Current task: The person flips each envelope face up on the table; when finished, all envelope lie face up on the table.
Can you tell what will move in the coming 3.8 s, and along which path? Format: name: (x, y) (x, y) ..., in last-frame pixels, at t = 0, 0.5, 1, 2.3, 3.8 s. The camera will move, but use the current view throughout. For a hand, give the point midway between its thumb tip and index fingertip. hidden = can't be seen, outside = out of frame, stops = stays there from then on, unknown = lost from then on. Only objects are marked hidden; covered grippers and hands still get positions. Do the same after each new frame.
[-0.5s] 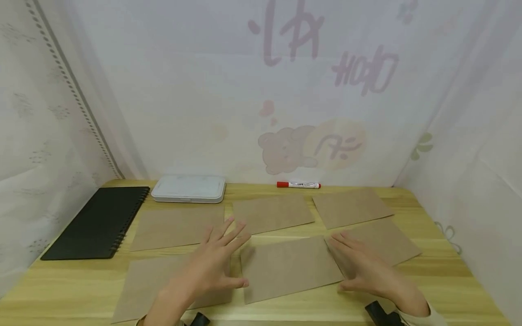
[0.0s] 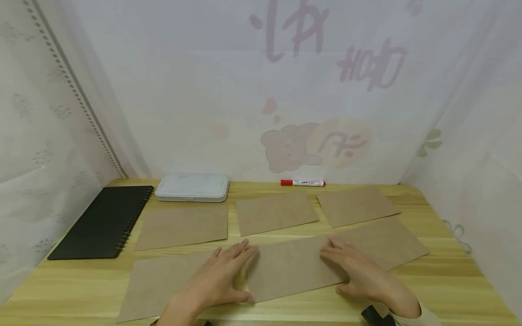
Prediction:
left hand: (250, 275) (253, 282) (256, 282) (250, 268) (251, 261)
right hand: (324, 274) (325, 275) (326, 277) (322, 275) (329, 261)

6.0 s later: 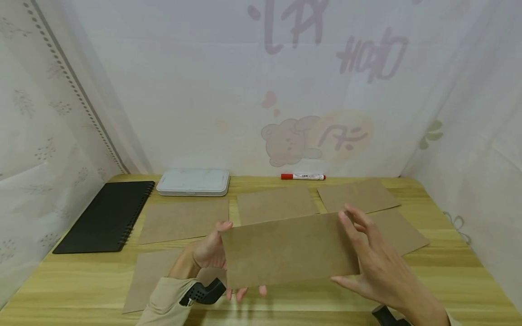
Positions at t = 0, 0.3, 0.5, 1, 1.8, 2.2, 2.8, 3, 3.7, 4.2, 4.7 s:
brown paper envelope: (290, 250) (289, 248) (291, 241) (292, 244) (306, 255) (301, 258) (293, 260) stops
left hand: (236, 240) (237, 247) (244, 248) (252, 245) (278, 264) (274, 270) (268, 277) (265, 277) (265, 278) (242, 221) (244, 199)
right hand: (333, 249) (335, 247) (341, 249) (352, 236) (335, 252) (329, 261) (315, 268) (311, 266) (312, 271) (313, 224) (302, 200)

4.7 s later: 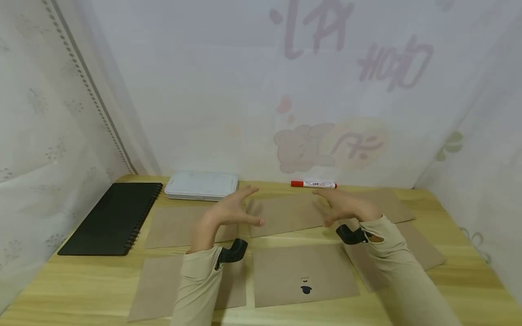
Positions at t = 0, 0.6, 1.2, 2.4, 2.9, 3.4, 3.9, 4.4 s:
brown paper envelope: (287, 215) (286, 214) (288, 213) (303, 214) (313, 227) (313, 228) (313, 228) (312, 204)
left hand: (256, 206) (259, 216) (259, 216) (273, 213) (279, 221) (279, 222) (278, 221) (265, 187)
right hand: (314, 209) (306, 212) (308, 211) (328, 216) (339, 232) (339, 235) (339, 234) (341, 216)

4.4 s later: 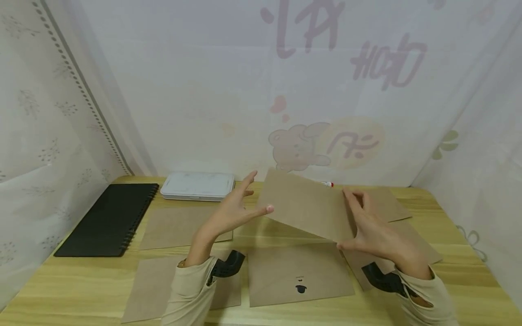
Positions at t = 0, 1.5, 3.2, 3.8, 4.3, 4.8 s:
brown paper envelope: (307, 205) (281, 209) (270, 207) (285, 212) (286, 215) hidden
left hand: (259, 188) (243, 200) (243, 196) (257, 202) (261, 214) unknown
right hand: (336, 216) (306, 213) (291, 231) (305, 220) (300, 218) unknown

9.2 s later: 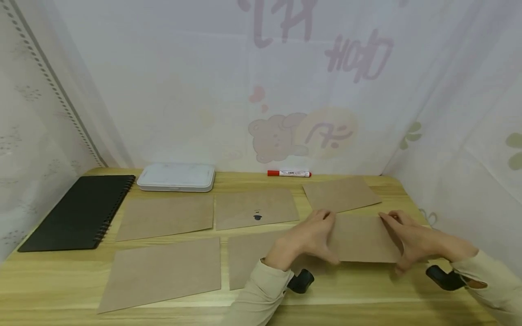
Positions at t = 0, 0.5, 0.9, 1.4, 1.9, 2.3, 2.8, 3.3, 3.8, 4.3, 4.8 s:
brown paper envelope: (363, 238) (339, 236) (314, 230) (295, 225) (292, 210) (287, 205) (274, 217) (275, 219) (267, 202) (263, 226) (277, 226)
left hand: (333, 237) (306, 236) (279, 231) (262, 224) (236, 186) (233, 207) (229, 204) (230, 202) (216, 181) (222, 192) (239, 204)
right hand: (382, 242) (362, 239) (336, 230) (316, 227) (317, 215) (312, 209) (295, 224) (298, 226) (321, 222) (298, 242) (308, 242)

